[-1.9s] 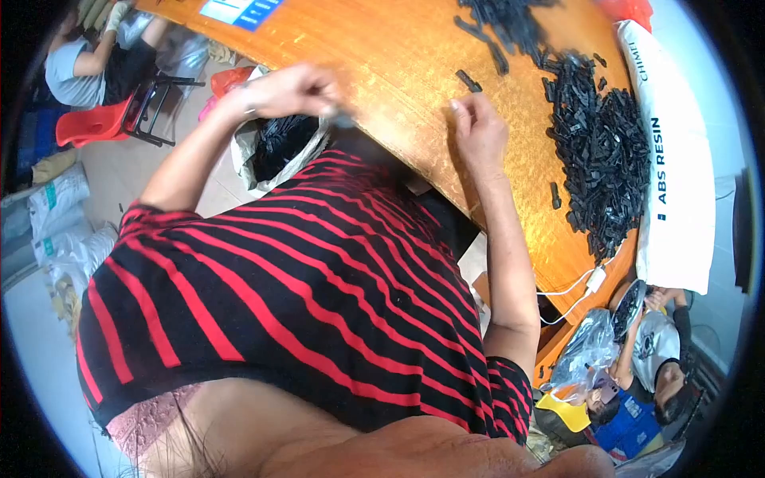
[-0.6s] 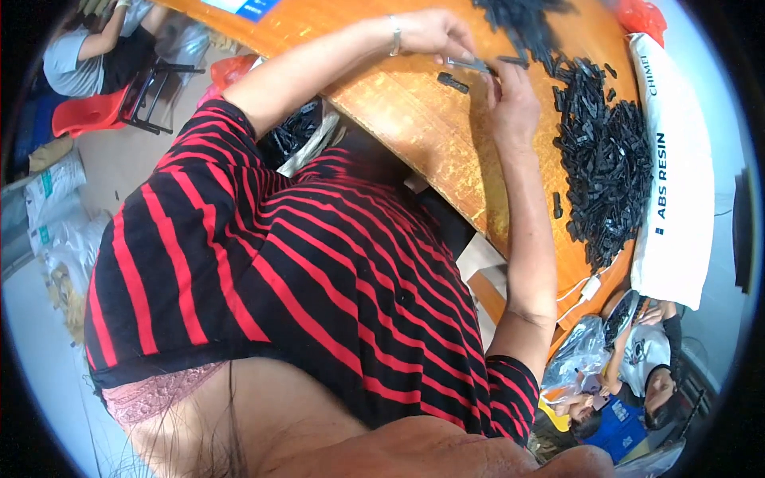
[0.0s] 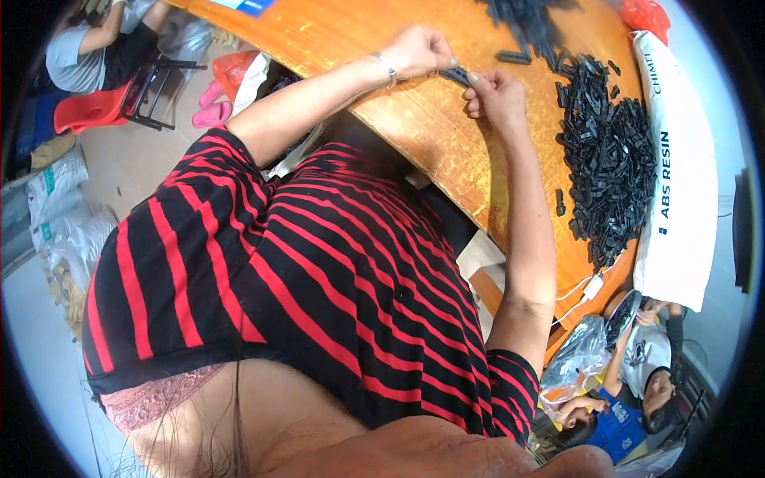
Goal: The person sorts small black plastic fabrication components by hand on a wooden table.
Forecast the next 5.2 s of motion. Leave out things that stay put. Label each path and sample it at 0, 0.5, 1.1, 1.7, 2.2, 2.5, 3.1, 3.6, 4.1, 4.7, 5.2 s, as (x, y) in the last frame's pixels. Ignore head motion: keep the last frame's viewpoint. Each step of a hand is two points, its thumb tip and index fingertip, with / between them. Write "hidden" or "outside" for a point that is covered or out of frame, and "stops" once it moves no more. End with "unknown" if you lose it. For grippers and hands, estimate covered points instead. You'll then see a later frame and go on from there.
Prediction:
short black plastic piece: (453, 78) (456, 77) (391, 108) hidden hidden hidden hidden hidden hidden hidden hidden
long black plastic piece: (461, 74) (460, 77) (376, 92) hidden hidden hidden hidden hidden hidden hidden hidden
short black plastic piece: (559, 202) (559, 202) (559, 202) (558, 163) (543, 139) (541, 138) (484, 120) (465, 98) (452, 83) stops
long black plastic piece: (514, 57) (514, 57) (514, 57) (514, 57) (539, 59) (507, 59) (462, 53) (462, 58) (446, 44) (448, 46) (463, 68)
left hand: (452, 64)/(443, 62) (451, 66)/(438, 61) (376, 84)/(370, 90) (409, 66)/(408, 55) (528, 68)/(543, 50) (499, 66)/(519, 49) (457, 57)/(460, 41) (453, 62)/(450, 49) (444, 49)/(437, 42) (444, 53)/(442, 46) (459, 75)/(464, 60)
right hand: (469, 74)/(472, 81) (468, 78)/(476, 87) (484, 130)/(490, 132) (552, 164)/(564, 163) (538, 136)/(547, 140) (537, 135)/(547, 140) (512, 128)/(509, 117) (467, 111)/(479, 107) (560, 79)/(565, 84) (545, 76)/(552, 68) (489, 72)/(486, 74)

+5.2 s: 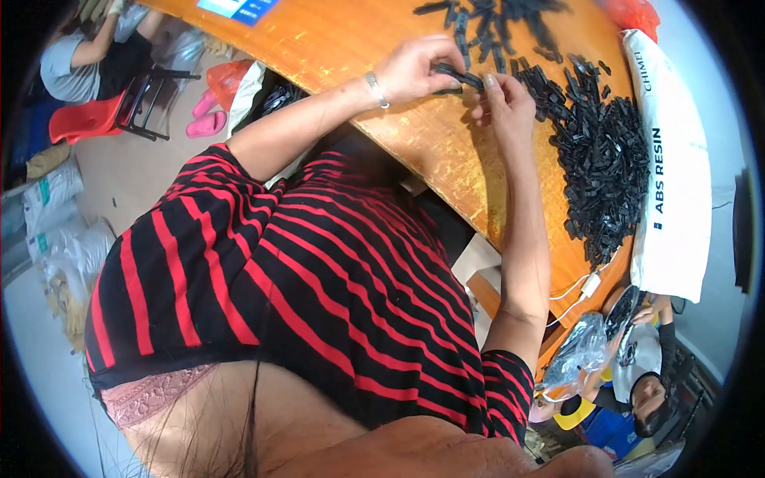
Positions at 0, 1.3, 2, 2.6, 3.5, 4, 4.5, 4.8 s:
short black plastic piece: (448, 91) (458, 93) (452, 87) (459, 94) (398, 91) hidden hidden hidden
long black plastic piece: (458, 75) (467, 89) (458, 84) (462, 92) (397, 89) hidden hidden hidden
short black plastic piece: hidden hidden hidden hidden hidden (528, 104) (512, 96) (446, 90)
left hand: (455, 82)/(459, 67) (462, 77)/(469, 77) (459, 70)/(451, 64) (460, 75)/(447, 69) (397, 99)/(402, 97) (322, 79)/(327, 64) (459, 50)/(466, 43) (455, 54)/(458, 42)
right hand: (484, 78)/(481, 80) (484, 91)/(482, 91) (467, 87)/(469, 97) (465, 90)/(473, 102) (405, 107)/(416, 109) (533, 110)/(536, 101) (510, 100)/(513, 86) (457, 101)/(461, 98)

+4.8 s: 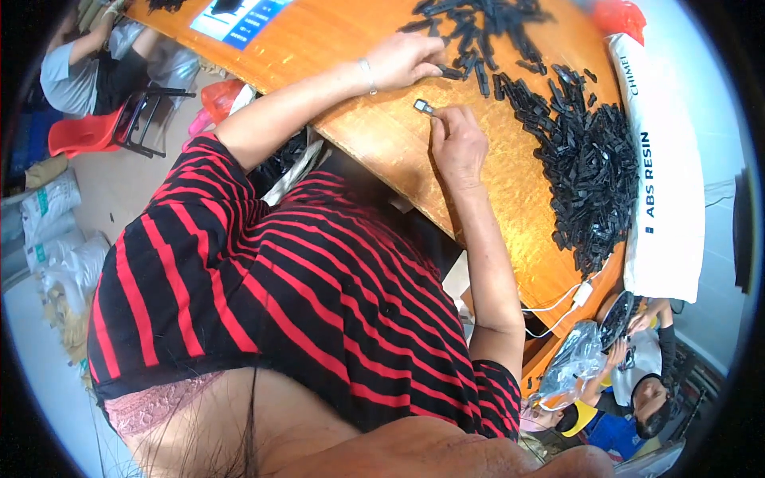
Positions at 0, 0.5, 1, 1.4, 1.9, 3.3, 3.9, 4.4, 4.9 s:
short black plastic piece: (427, 109) (429, 109) (427, 108) (412, 146) (422, 136) (431, 110) (427, 110) hidden hidden
long black plastic piece: (448, 72) (436, 100) (435, 105) (430, 109) (450, 108) (432, 109) (422, 109) hidden hidden
left hand: (435, 71)/(438, 60) (437, 86)/(433, 92) (430, 96)/(422, 93) (425, 99)/(415, 95) (418, 133)/(415, 128) (423, 100)/(412, 94) (423, 110)/(416, 104) (307, 91)/(304, 85) (436, 52)/(429, 41)
right hand: (438, 118)/(442, 115) (456, 105)/(454, 109) (445, 106)/(448, 112) (442, 110)/(448, 116) (468, 115)/(469, 121) (441, 107)/(449, 115) (439, 115)/(446, 122) (500, 94)/(501, 86) (483, 103)/(491, 102)

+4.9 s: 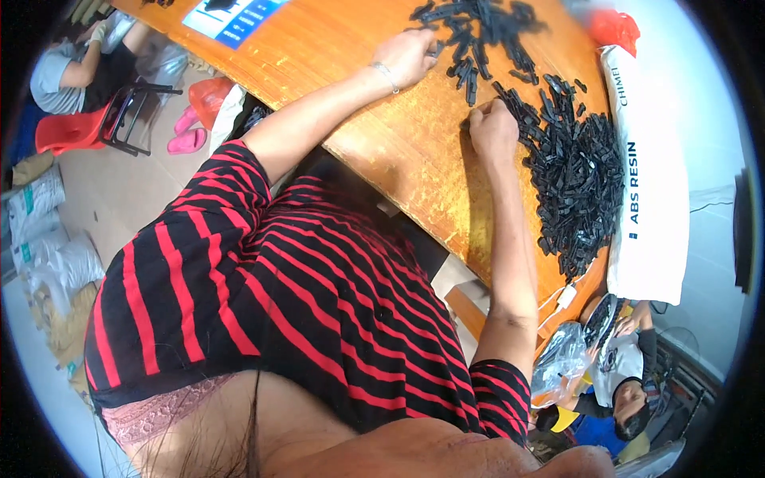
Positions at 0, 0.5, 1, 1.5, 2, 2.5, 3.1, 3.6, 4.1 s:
short black plastic piece: (480, 109) (445, 122) (438, 112) (431, 103) (430, 103) (434, 106) hidden hidden hidden
long black plastic piece: (435, 50) (423, 73) (438, 82) (440, 99) (436, 100) (436, 103) hidden hidden hidden
short black plastic piece: hidden hidden hidden hidden hidden hidden hidden (519, 124) (438, 115)
left hand: (434, 60)/(428, 50) (418, 73)/(416, 61) (435, 93)/(433, 73) (437, 83)/(431, 82) (428, 88)/(420, 84) (426, 89)/(416, 84) (303, 119)/(301, 115) (457, 86)/(452, 74) (448, 70)/(446, 64)
right hand: (477, 113)/(484, 113) (456, 129)/(457, 122) (441, 94)/(442, 86) (448, 102)/(449, 110) (441, 102)/(449, 112) (440, 105)/(452, 116) (448, 128)/(455, 132) (522, 129)/(527, 124) (442, 121)/(453, 120)

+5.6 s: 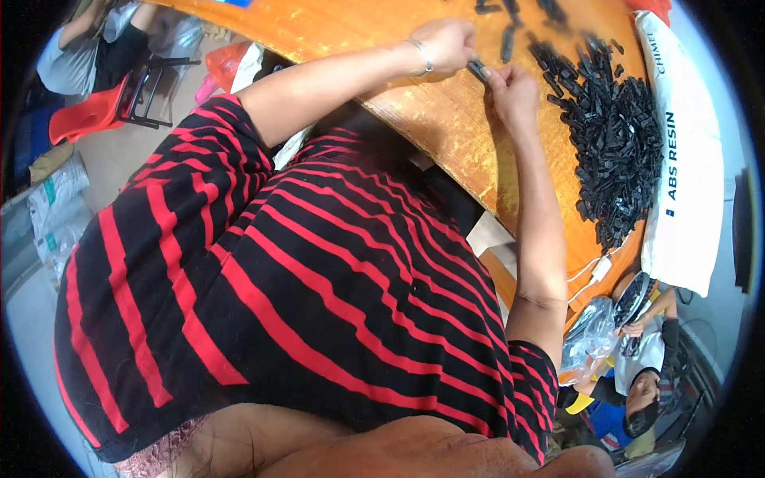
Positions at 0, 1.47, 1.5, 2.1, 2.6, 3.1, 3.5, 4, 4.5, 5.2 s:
short black plastic piece: hidden (559, 96) (559, 95) (473, 74) (474, 72) (475, 76) (479, 79) (479, 79) (352, 65) hidden
long black plastic piece: (507, 44) (507, 44) (507, 44) (495, 50) (483, 63) (481, 74) (483, 76) (482, 77) (350, 61) hidden
left hand: (476, 56)/(463, 49) (369, 41)/(370, 28) (396, 40)/(396, 29) (483, 46)/(487, 39) (489, 51)/(481, 54) (475, 63)/(467, 57) (476, 67)/(464, 59) (474, 66)/(463, 55) (349, 50)/(337, 62) outside
right hand: (486, 69)/(498, 83) (551, 97)/(559, 101) (551, 95)/(560, 101) (474, 86)/(487, 84) (497, 73)/(496, 79) (491, 74)/(492, 83) (489, 75)/(497, 87) (487, 75)/(495, 86) (461, 60)/(466, 68) (469, 41)/(479, 39)

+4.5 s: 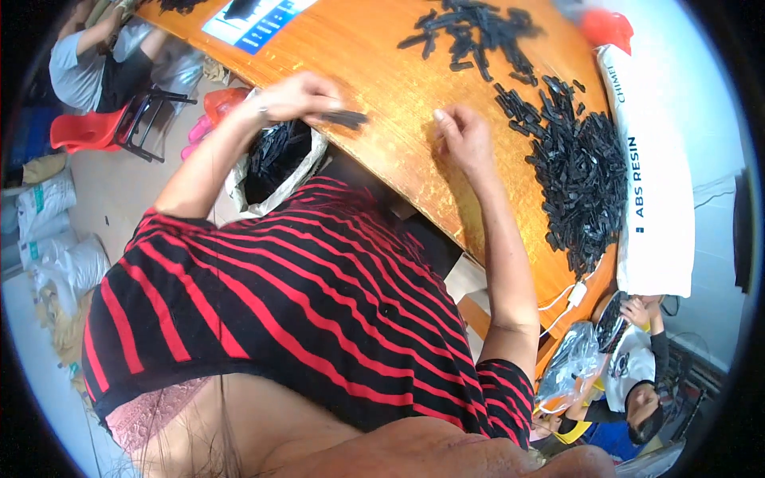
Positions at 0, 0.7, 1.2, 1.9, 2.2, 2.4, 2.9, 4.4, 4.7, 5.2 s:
short black plastic piece: hidden (438, 89) (423, 110) (425, 112) (426, 113) (425, 109) (428, 127) hidden hidden hidden
long black plastic piece: hidden (420, 40) (435, 77) (432, 108) (428, 111) (427, 107) (429, 124) hidden hidden hidden
long black plastic piece: hidden hidden hidden hidden hidden hidden hidden (424, 69) (420, 83) (449, 102)
left hand: (341, 105)/(331, 116) (416, 43)/(410, 37) (434, 77)/(430, 80) (426, 100)/(417, 96) (422, 103)/(410, 99) (420, 99)/(408, 95) (420, 123)/(414, 120) (411, 69)/(412, 58) (416, 85)/(415, 82) (443, 95)/(444, 94)
right hand: (436, 115)/(440, 122) (444, 97)/(453, 95) (437, 94)/(440, 93) (441, 110)/(443, 117) (436, 111)/(441, 119) (434, 108)/(444, 117) (437, 126)/(445, 133) (472, 118)/(463, 103) (453, 114)/(460, 114) (459, 98)/(459, 101)

